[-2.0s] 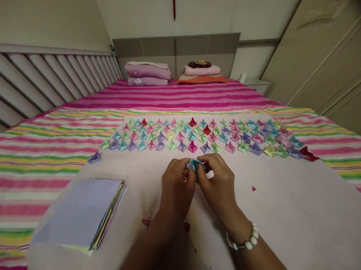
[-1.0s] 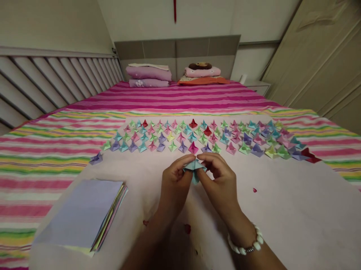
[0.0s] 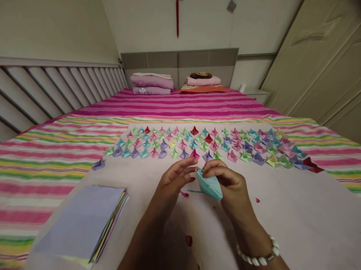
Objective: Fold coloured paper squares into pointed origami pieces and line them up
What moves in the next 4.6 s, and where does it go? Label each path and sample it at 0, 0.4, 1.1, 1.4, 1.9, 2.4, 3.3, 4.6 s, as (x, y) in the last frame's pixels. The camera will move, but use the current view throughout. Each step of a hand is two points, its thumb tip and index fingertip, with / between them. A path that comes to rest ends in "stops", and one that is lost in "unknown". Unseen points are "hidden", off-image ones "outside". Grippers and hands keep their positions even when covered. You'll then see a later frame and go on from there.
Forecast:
light blue origami paper: (210, 186) (211, 190) (206, 176) (207, 176) (202, 179) (195, 173) (200, 173) (198, 176)
left hand: (190, 173)/(193, 160) (198, 186)/(199, 178) (176, 164)/(176, 162) (201, 180)/(201, 169) (192, 179)/(203, 172) (194, 171)/(190, 166) (196, 173)/(193, 172) (196, 177)/(193, 171)
right hand: (204, 178)/(204, 178) (202, 186)/(203, 184) (205, 174)/(205, 170) (206, 173)/(205, 170) (207, 175)/(204, 173) (201, 176)/(204, 156) (202, 172)/(205, 159) (199, 177)/(201, 170)

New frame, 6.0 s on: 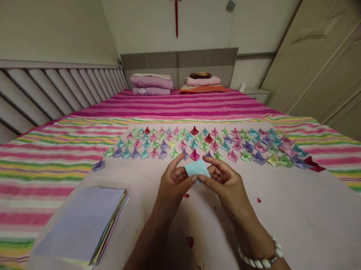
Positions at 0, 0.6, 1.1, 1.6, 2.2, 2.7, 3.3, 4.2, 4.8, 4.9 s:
light blue origami paper: (197, 169) (195, 166) (197, 165) (198, 164) (197, 163) (200, 164) (207, 177) (197, 177) (197, 181) (197, 181)
left hand: (198, 175)/(187, 155) (192, 169)/(194, 177) (192, 169)/(196, 178) (194, 170)/(198, 179) (197, 173)/(198, 181) (199, 174)/(196, 181) (201, 184)/(200, 191) (195, 175)/(196, 172) (197, 176)/(196, 175) (199, 178)/(195, 174)
right hand: (199, 174)/(203, 158) (204, 173)/(205, 155) (200, 177)/(202, 174) (201, 174)/(202, 179) (199, 176)/(202, 181) (200, 172)/(205, 179) (206, 181)/(203, 170) (200, 178)/(202, 173) (201, 179)/(200, 176) (201, 180)/(198, 177)

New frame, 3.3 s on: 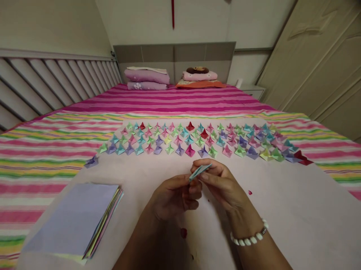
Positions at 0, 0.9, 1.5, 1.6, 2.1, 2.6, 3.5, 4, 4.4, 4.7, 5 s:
light blue origami paper: (200, 171) (191, 171) (190, 175) (191, 175) (190, 173) (188, 169) (192, 174) stops
left hand: (194, 178)/(193, 184) (188, 169)/(190, 166) (191, 170)/(189, 169) (192, 172)/(189, 169) (191, 170)/(189, 164) (189, 168)/(187, 159) (187, 168)/(187, 163) (189, 168)/(186, 168) (187, 167)/(185, 166) stops
right hand: (199, 174)/(197, 164) (193, 172)/(196, 167) (195, 173)/(193, 170) (194, 174)/(192, 171) (191, 173)/(194, 173) (194, 168)/(195, 169) (194, 169)/(192, 166) (196, 169)/(193, 167) (198, 171)/(195, 171) (196, 172)/(196, 169) (194, 172)/(197, 168)

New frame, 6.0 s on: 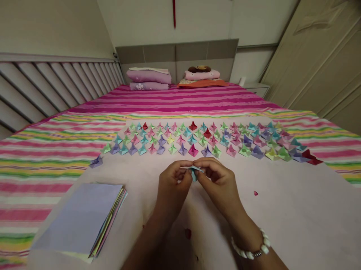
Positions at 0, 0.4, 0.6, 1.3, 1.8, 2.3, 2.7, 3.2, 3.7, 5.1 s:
light blue origami paper: (193, 171) (192, 170) (196, 172) (191, 164) (191, 168) (187, 175) (192, 162) (194, 167) (195, 174) (192, 170)
left hand: (193, 171)/(193, 164) (191, 172)/(191, 160) (194, 174)/(192, 157) (199, 168)/(197, 167) (192, 163)/(192, 177) (186, 164)/(182, 183) (193, 167)/(182, 159) (194, 170)/(187, 166) (196, 174)/(193, 172) (194, 170)/(189, 155)
right hand: (197, 170)/(193, 166) (197, 169)/(198, 167) (197, 169)/(201, 160) (198, 165)/(200, 168) (192, 174)/(196, 179) (186, 183)/(190, 188) (192, 172)/(197, 177) (198, 171)/(200, 162) (196, 175)/(199, 171) (196, 170)/(197, 156)

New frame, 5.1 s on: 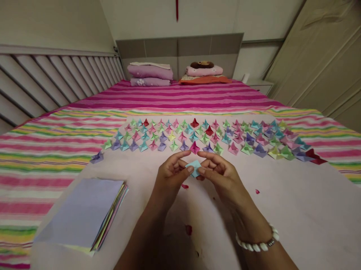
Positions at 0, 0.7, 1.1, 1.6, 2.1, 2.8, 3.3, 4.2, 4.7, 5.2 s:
light blue origami paper: (194, 167) (197, 164) (202, 172) (197, 169) (197, 168) (197, 166) (197, 169) (197, 172) (192, 166) (197, 166)
left hand: (195, 167)/(190, 152) (193, 164)/(190, 160) (200, 172)/(201, 169) (198, 169)/(197, 168) (196, 167)/(193, 167) (196, 165)/(195, 164) (196, 167)/(196, 166) (198, 166)/(195, 167) (199, 170)/(191, 154) (196, 171)/(194, 154)
right hand: (198, 167)/(198, 153) (210, 159)/(202, 152) (202, 174)/(203, 167) (200, 170)/(201, 167) (200, 169)/(201, 163) (204, 166)/(202, 160) (200, 171)/(200, 166) (197, 169)/(198, 166) (196, 166)/(197, 167) (201, 164)/(201, 168)

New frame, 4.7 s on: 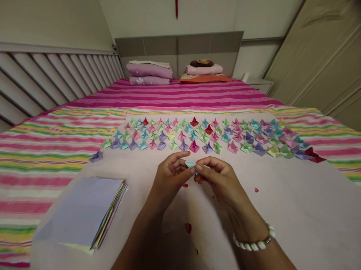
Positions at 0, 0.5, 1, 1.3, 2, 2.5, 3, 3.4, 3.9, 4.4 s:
left hand: (199, 169)/(191, 153) (196, 170)/(193, 153) (192, 166)/(194, 162) (194, 167)/(197, 163) (197, 167)/(196, 173) (198, 165)/(196, 164) (193, 159)/(192, 171) (192, 160)/(189, 173) (195, 169)/(196, 167) (193, 164)/(195, 161)
right hand: (195, 165)/(197, 166) (201, 163)/(201, 166) (196, 168)/(198, 167) (196, 171)/(198, 167) (195, 174)/(200, 169) (196, 169)/(198, 173) (196, 166)/(195, 172) (196, 166)/(198, 164) (201, 159)/(202, 165) (197, 165)/(198, 162)

